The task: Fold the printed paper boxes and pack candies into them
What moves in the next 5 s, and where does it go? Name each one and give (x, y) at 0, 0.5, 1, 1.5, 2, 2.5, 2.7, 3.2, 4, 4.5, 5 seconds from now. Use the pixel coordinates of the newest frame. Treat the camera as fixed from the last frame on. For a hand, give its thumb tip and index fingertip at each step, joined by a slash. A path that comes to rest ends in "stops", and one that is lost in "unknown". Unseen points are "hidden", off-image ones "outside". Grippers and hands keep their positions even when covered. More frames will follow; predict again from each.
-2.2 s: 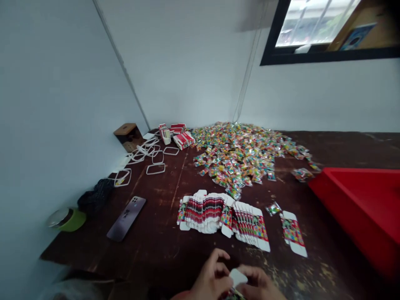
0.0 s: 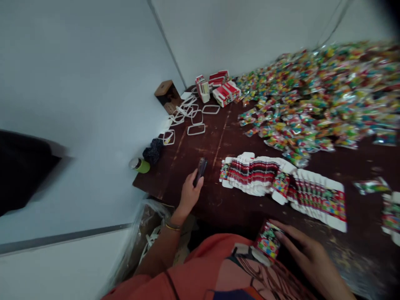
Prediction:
colorful printed paper box: (269, 241) (267, 234) (266, 226) (282, 211) (285, 211) (294, 210) (291, 214) outside hidden hidden hidden
colorful printed paper box: (392, 217) (392, 217) (392, 217) (392, 217) (392, 217) (392, 217) (392, 217) (392, 217) (282, 222) (281, 234) (276, 245)
small clear candy packet: (372, 186) (372, 186) (369, 180) (292, 195) hidden hidden hidden hidden hidden hidden hidden
left hand: (200, 177)/(199, 170) (264, 236)/(269, 200) (265, 233)/(270, 229) (292, 223)/(291, 211) (282, 198)/(293, 206) (291, 212)/(296, 212) (291, 207)/(301, 209) (320, 234)/(330, 233) (336, 251)/(323, 235) (332, 267)/(310, 255) (292, 247)/(296, 243)
right hand: (279, 234)/(270, 222) (267, 241)/(260, 241) (379, 181)/(376, 173) (298, 198)/(295, 201) (313, 215)/(301, 211) (302, 220)/(292, 213) (310, 213)/(294, 203) outside/(390, 285) (338, 241)/(336, 227) (332, 254)/(325, 251) (314, 248)/(305, 248)

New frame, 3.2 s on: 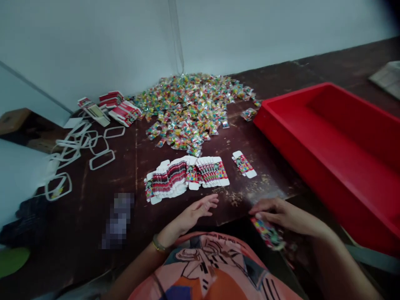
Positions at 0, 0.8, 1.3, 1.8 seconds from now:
colorful printed paper box: (244, 164) (204, 207) (207, 217) (209, 228)
left hand: (211, 204)/(219, 198) (221, 208)/(218, 201) (222, 220)/(215, 220) (205, 225)/(208, 219)
right hand: (249, 208)/(243, 207) (218, 202)/(215, 193) (216, 213)/(216, 213) (211, 216)/(212, 218)

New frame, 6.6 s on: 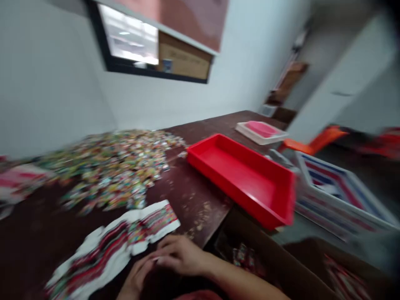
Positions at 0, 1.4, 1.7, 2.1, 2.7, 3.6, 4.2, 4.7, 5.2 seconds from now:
colorful printed paper box: hidden (173, 211) (157, 261) (162, 281) (165, 297) outside (154, 287) (158, 273) (158, 295)
small clear candy packet: hidden hidden hidden hidden hidden hidden (173, 167) (190, 210) (181, 279)
left hand: (151, 261)/(155, 258) (153, 246)/(149, 231) (165, 262)/(168, 256) (170, 278)/(170, 276) (161, 293)/(162, 286) (151, 299)/(155, 273) (117, 247)/(126, 238) (161, 271)/(162, 264) outside/(165, 280)
right hand: (157, 266)/(148, 263) (174, 218)/(174, 210) (161, 250)/(155, 243) (160, 269)/(165, 268) (165, 280)/(164, 276) (157, 259)/(147, 260) (175, 169)/(174, 165) (195, 227)/(192, 214) (186, 268)/(184, 270)

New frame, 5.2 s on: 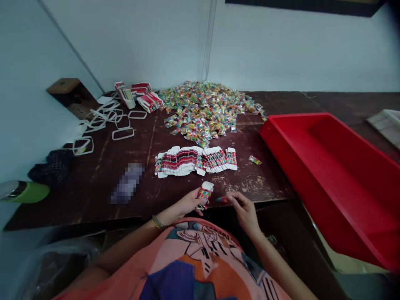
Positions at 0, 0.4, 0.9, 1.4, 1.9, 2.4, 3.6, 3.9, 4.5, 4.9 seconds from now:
colorful printed paper box: (204, 196) (202, 198) (204, 186) (204, 186) (277, 233) hidden hidden hidden hidden hidden
colorful printed paper box: (231, 158) (231, 158) (231, 158) (231, 158) (231, 158) (227, 156) (202, 197) (203, 204) (200, 206) (196, 202)
small clear candy packet: (255, 160) (255, 160) (255, 160) (255, 160) (255, 160) (255, 160) (255, 160) (255, 160) (255, 160) (244, 164)
left hand: (209, 201)/(211, 192) (206, 196)/(210, 194) (204, 180)/(209, 182) (207, 179)/(212, 177) (212, 182)/(217, 183) (210, 174)/(216, 176) (209, 194)/(205, 194) (206, 201)/(203, 192) (199, 200)/(205, 187) (196, 201)/(202, 192)
right hand: (230, 197)/(226, 197) (211, 188)/(207, 186) (209, 180)/(207, 179) (210, 177)/(206, 173) (245, 186)/(240, 183) (228, 165)/(224, 164) (208, 188)/(208, 189) (209, 191)/(208, 194) (201, 194)/(197, 196) (236, 163)/(234, 159)

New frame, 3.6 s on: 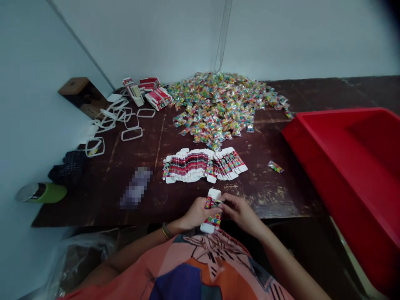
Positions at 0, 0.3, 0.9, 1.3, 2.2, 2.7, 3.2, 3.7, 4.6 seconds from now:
colorful printed paper box: (212, 212) (213, 218) (210, 222) (205, 217) (213, 202) (212, 200) (220, 195) (239, 216) hidden
colorful printed paper box: (235, 160) (235, 160) (235, 160) (235, 160) (235, 160) (235, 160) (235, 160) (235, 160) (222, 190)
small clear candy packet: (275, 167) (275, 167) (275, 167) (262, 172) (229, 186) hidden hidden hidden hidden
left hand: (221, 212)/(215, 209) (216, 218)/(214, 206) (209, 219)/(215, 201) (205, 218)/(213, 207) (215, 214)/(218, 199) (212, 197)/(219, 194) (221, 193)/(226, 195) (222, 200)/(231, 200) (222, 195)/(224, 189)
right hand: (220, 206)/(220, 206) (221, 207)/(219, 208) (211, 212)/(207, 213) (253, 173)/(250, 168) (228, 190)/(228, 184) (224, 192)/(220, 191) (227, 197)/(220, 192) (247, 211)/(238, 206) (222, 203)/(218, 193)

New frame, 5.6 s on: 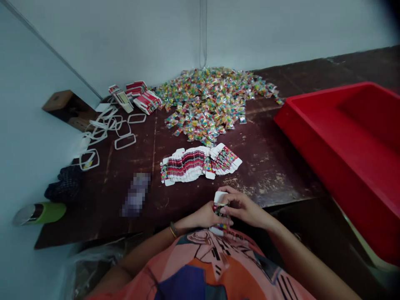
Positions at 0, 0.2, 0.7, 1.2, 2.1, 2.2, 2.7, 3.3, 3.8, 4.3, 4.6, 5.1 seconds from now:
colorful printed paper box: (221, 212) (218, 215) (221, 216) (215, 217) (190, 210) (188, 193) (212, 195) (207, 201) (211, 191) (211, 199) (217, 204) hidden
small clear candy packet: hidden hidden hidden hidden (247, 121) (250, 136) (224, 211) hidden hidden hidden hidden hidden
left hand: (234, 224)/(229, 220) (229, 212)/(222, 209) (221, 210)/(220, 204) (213, 211)/(219, 197) (190, 215)/(190, 211) (185, 195)/(188, 193) (215, 199)/(216, 189) (207, 194)/(215, 193) (209, 191)/(218, 189) (214, 200)/(220, 192) (220, 199)/(226, 193) (221, 195)/(226, 193)
right hand: (223, 210)/(224, 212) (225, 207)/(227, 209) (225, 211)/(222, 209) (214, 204)/(211, 207) (241, 131)/(242, 123) (246, 148)/(247, 138) (231, 209)/(227, 203) (217, 190)/(209, 185) (216, 190)/(209, 188) (218, 190)/(213, 190) (228, 193)/(220, 191) (229, 158)/(233, 152)

